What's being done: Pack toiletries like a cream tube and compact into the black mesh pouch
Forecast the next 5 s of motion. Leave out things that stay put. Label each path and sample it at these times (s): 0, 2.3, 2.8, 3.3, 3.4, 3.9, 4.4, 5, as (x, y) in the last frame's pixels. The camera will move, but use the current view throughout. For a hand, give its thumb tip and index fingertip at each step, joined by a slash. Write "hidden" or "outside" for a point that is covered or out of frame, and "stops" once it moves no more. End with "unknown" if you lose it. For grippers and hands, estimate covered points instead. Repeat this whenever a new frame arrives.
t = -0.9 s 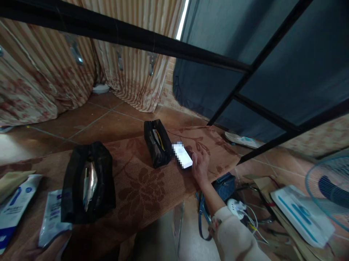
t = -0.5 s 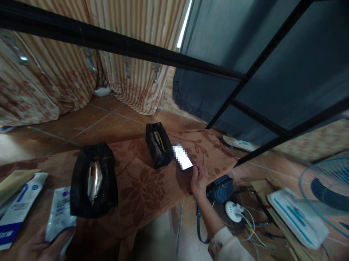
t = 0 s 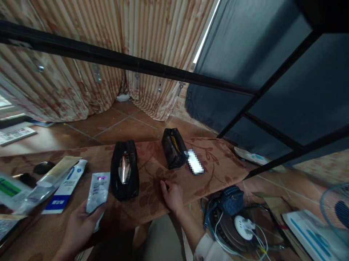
white cream tube with purple logo: (98, 196) (100, 198) (100, 198) (100, 198) (100, 198) (104, 192) (90, 193) (86, 202)

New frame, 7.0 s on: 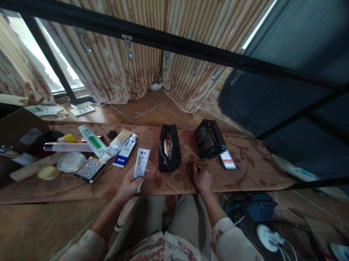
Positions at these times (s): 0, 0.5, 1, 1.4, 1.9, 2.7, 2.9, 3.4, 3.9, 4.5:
left hand: (147, 176)/(148, 171) (134, 166)/(145, 173) (137, 166)/(145, 173) (143, 169)/(147, 171) (146, 173)/(147, 166) (141, 169)/(142, 168) (140, 168)/(141, 168) (142, 167)/(142, 168) stops

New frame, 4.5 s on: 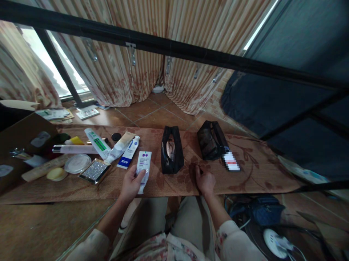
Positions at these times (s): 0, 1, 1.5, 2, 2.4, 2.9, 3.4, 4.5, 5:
left hand: (146, 170)/(145, 168) (146, 170)/(145, 169) (146, 171)/(144, 169) (146, 171)/(145, 169) (148, 173)/(145, 169) (146, 171)/(145, 165) (138, 158)/(151, 160) (145, 163)/(147, 162) (151, 166)/(148, 165)

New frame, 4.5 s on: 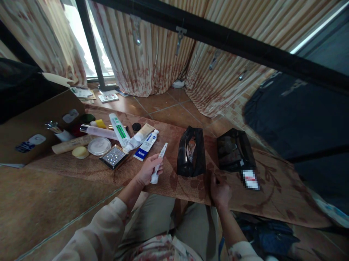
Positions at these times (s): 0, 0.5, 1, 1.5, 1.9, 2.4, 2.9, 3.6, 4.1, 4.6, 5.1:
left hand: (164, 160)/(165, 159) (169, 164)/(165, 162) (168, 164)/(165, 164) (168, 163)/(169, 161) (166, 160)/(167, 163) (154, 151)/(166, 160) stops

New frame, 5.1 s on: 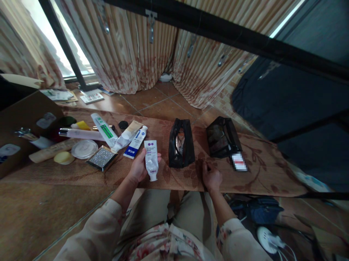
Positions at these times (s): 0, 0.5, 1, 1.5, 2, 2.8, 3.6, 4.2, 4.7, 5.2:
left hand: (145, 149)/(156, 151) (146, 148)/(157, 151) (146, 148)/(157, 151) (148, 149)/(157, 151) (149, 149)/(157, 151) (156, 157)/(155, 158) (154, 154)/(156, 154) (158, 159)/(157, 154) (157, 158)/(156, 155) (153, 154)/(152, 160)

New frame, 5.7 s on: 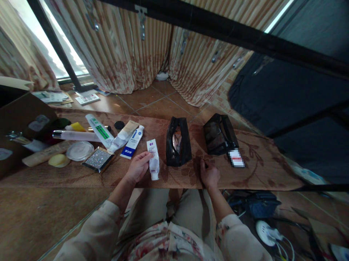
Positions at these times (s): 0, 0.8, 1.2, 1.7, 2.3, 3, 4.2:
white cream tube with purple logo: (153, 159) (153, 158) (153, 158) (154, 158) (155, 156) (152, 154) (181, 146)
left hand: (153, 155)/(152, 156) (153, 156)/(152, 156) (153, 156)/(151, 156) (153, 156)/(152, 156) (152, 156)/(153, 153) (149, 153)/(151, 147) (193, 134)/(187, 137)

